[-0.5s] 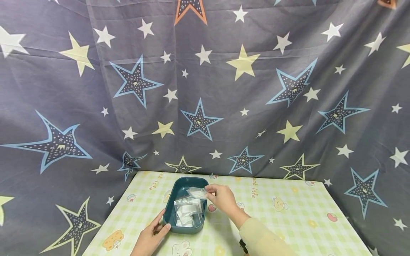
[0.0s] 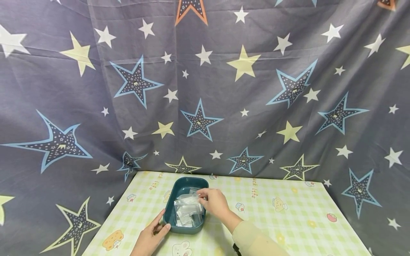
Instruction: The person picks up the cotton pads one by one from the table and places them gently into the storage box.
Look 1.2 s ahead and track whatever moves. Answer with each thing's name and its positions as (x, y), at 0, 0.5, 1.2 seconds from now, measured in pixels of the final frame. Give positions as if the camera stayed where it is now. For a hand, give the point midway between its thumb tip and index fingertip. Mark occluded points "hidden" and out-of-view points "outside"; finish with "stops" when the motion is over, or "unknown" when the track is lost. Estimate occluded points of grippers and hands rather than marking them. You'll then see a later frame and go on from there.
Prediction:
cotton pad in clear plastic packet: (190, 200) (186, 208) (186, 208)

